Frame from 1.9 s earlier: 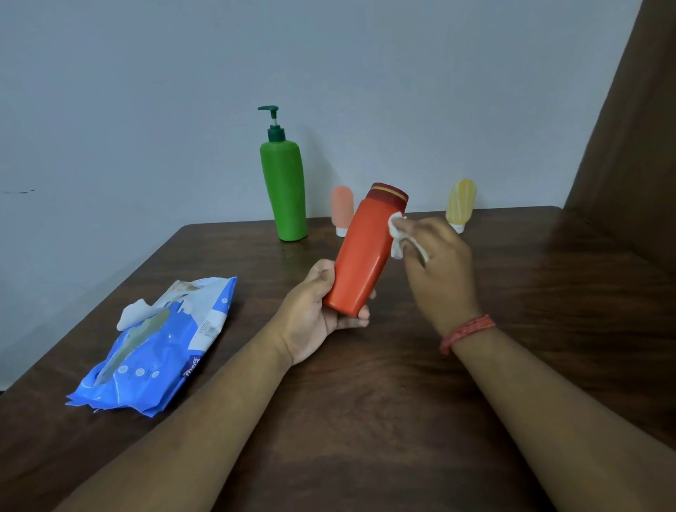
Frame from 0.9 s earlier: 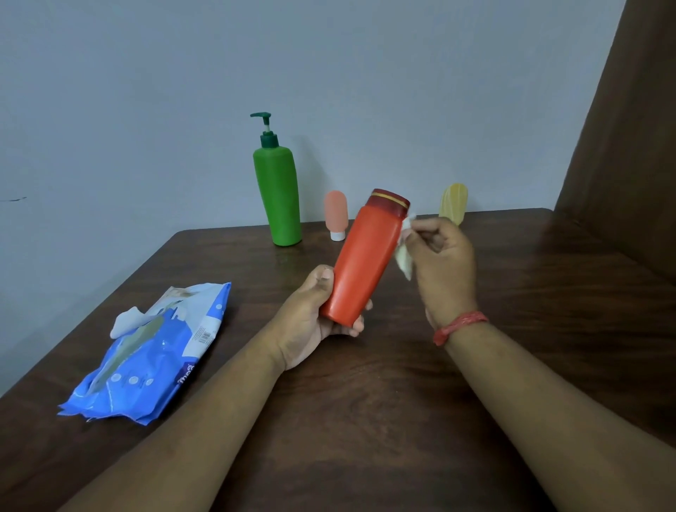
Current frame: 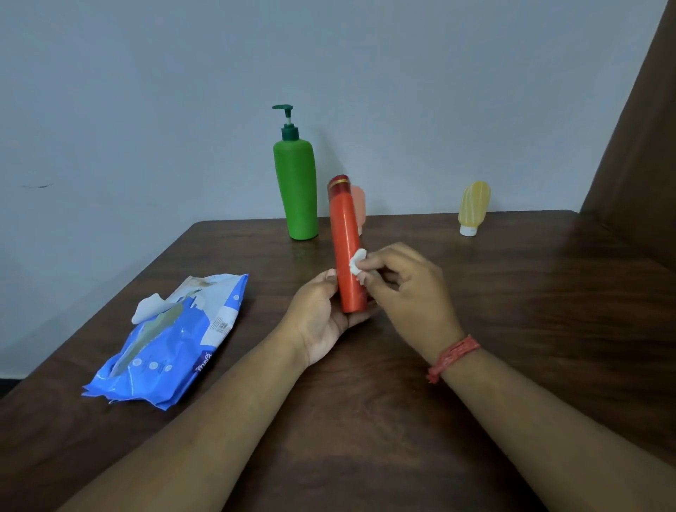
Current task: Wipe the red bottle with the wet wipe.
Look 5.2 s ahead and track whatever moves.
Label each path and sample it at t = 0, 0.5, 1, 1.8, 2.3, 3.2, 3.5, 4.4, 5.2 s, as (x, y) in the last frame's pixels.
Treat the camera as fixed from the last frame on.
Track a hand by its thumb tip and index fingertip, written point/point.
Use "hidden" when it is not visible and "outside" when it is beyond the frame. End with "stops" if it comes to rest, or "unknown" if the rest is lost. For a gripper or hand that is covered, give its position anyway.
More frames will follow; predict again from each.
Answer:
red shampoo bottle: (346, 244) (340, 243) (331, 248) (329, 246) (316, 257) (311, 254) (324, 251) (370, 258) (379, 273)
white wet wipe: (359, 263) (342, 286) (341, 292) (344, 281) (361, 266) (376, 259) (358, 272) (374, 258) (375, 266)
left hand: (341, 274)/(361, 264) (315, 259)/(348, 267) (320, 258)/(347, 268) (304, 246)/(351, 255) (308, 235)/(339, 245) (305, 237)/(333, 242) (319, 242)/(350, 251) (355, 259)/(370, 259) (370, 265)/(379, 247)
right hand: (364, 273)/(358, 266) (349, 295)/(344, 292) (350, 300)/(342, 296) (351, 290)/(348, 284) (367, 269)/(371, 273) (382, 261)/(383, 264) (363, 276)/(361, 272) (379, 266)/(379, 264) (385, 269)/(378, 261)

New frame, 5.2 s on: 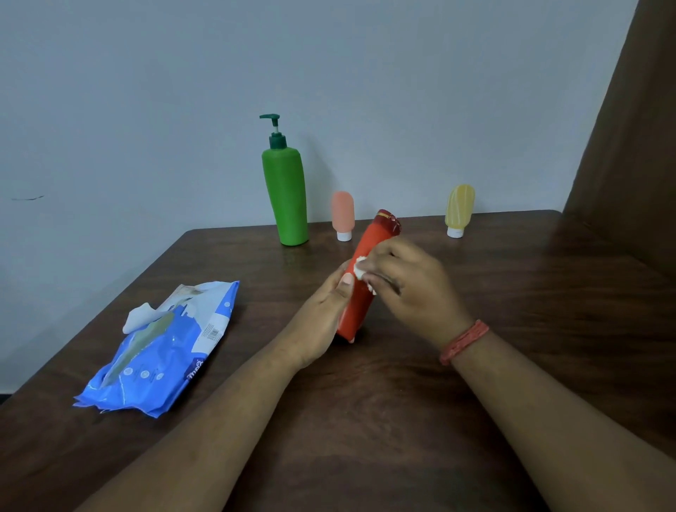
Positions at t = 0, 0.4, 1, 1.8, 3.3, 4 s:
red shampoo bottle: (364, 277) (353, 263) (361, 261) (337, 250) (358, 264) (362, 264)
white wet wipe: (361, 270) (353, 275) (363, 256) (347, 271) (367, 263) (384, 251)
left hand: (355, 269)/(364, 251) (329, 258)/(351, 260) (328, 258)/(349, 276) (292, 251)/(338, 258) (338, 262)/(346, 271) (339, 263)/(349, 271)
right hand: (371, 273)/(365, 265) (355, 277)/(353, 271) (369, 257)/(365, 251) (355, 278)/(348, 272) (375, 266)/(368, 261) (391, 257)/(385, 251)

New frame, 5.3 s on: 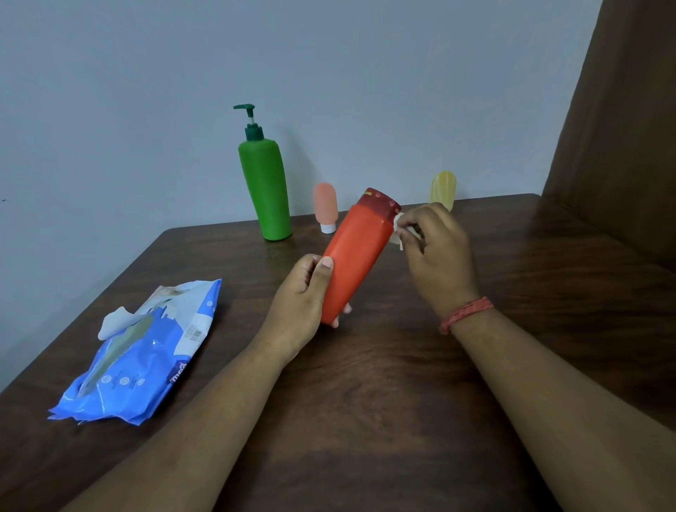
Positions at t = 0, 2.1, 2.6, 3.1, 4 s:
red shampoo bottle: (355, 253) hidden hidden (316, 256) (320, 245)
white wet wipe: (398, 226) (353, 218) (357, 209) (360, 201) (343, 223)
right hand: (406, 228)/(401, 224) (344, 237)/(354, 222) unknown

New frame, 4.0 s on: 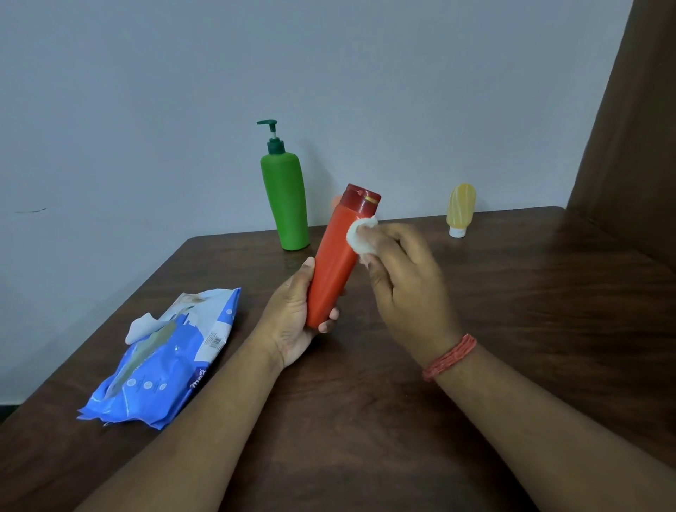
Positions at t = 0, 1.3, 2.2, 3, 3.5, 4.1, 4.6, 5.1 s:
red shampoo bottle: (338, 257) (321, 244) (384, 266) (330, 244) (372, 265) (357, 255) (321, 245) (292, 253)
white wet wipe: (361, 236) (335, 296) (409, 231) (322, 311) (393, 234) (348, 267) (352, 288) (314, 295)
left hand: (315, 258)/(333, 271) (300, 255)/(322, 256) (358, 273)/(369, 282) (278, 258)/(333, 262) (333, 258)/(362, 264) (328, 260)/(355, 268) (281, 257)/(331, 256) (270, 258)/(319, 273)
right hand: (377, 250)/(371, 223) (335, 302)/(328, 296) (410, 230)/(406, 225) (339, 313)/(328, 313) (402, 236)/(397, 233) (361, 272)/(355, 266) (350, 285)/(348, 281) (326, 306)/(319, 301)

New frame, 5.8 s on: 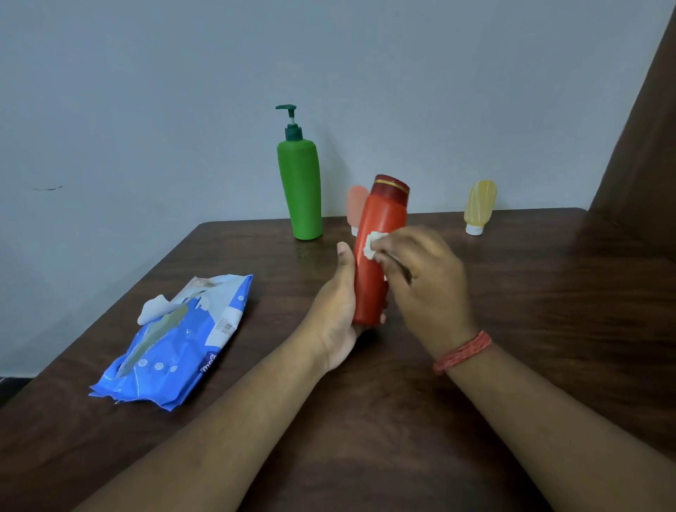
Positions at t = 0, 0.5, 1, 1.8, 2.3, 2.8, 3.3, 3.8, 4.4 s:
red shampoo bottle: (377, 249) (368, 247) (358, 245) (379, 263) (385, 272) (349, 249) (327, 241) (333, 238) (353, 246)
white wet wipe: (374, 245) (353, 263) (377, 239) (410, 228) (403, 223) (351, 287) (337, 305) (366, 295) (375, 288)
left hand: (342, 242)/(384, 257) (338, 243)/(377, 258) (330, 242)/(372, 257) (350, 251)/(377, 275) (362, 252)/(385, 292) (320, 246)/(358, 255) (303, 244)/(344, 254) (305, 242)/(341, 245) (325, 244)/(343, 263)
right hand: (382, 254)/(378, 247) (366, 272)/(352, 267) (386, 256)/(378, 242) (418, 234)/(413, 231) (411, 230)/(400, 222) (358, 290)/(351, 291) (344, 306)/(341, 310) (358, 284)/(358, 279) (368, 292)/(374, 284)

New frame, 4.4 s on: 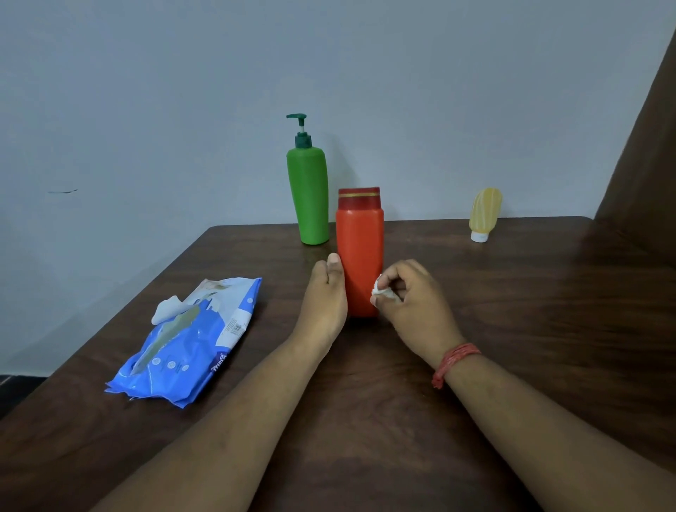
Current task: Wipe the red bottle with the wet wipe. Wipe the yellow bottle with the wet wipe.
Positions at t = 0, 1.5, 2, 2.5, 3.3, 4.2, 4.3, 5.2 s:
red shampoo bottle: (360, 251) (377, 253) (408, 219) (421, 195) stops
white wet wipe: (381, 292) (456, 280) (472, 268) (481, 261) (480, 260) (503, 257) (503, 257) (462, 254)
small yellow striped bottle: (484, 214) (484, 214) (484, 214) (484, 214) (484, 214) (484, 214) (484, 214) (422, 237)
left hand: (333, 249)/(350, 268) (395, 298)/(355, 290) (420, 262)/(383, 251) (431, 232)/(399, 224) (433, 230)/(400, 221) (484, 243)/(452, 225) (487, 239)/(455, 219) (443, 268)/(430, 246)
right hand: (374, 296)/(380, 289) (450, 263)/(462, 259) (473, 251)/(487, 245) (487, 241)/(500, 237) (485, 241)/(500, 236) (512, 243)/(527, 238) (512, 244)/(527, 238) (474, 245)/(473, 234)

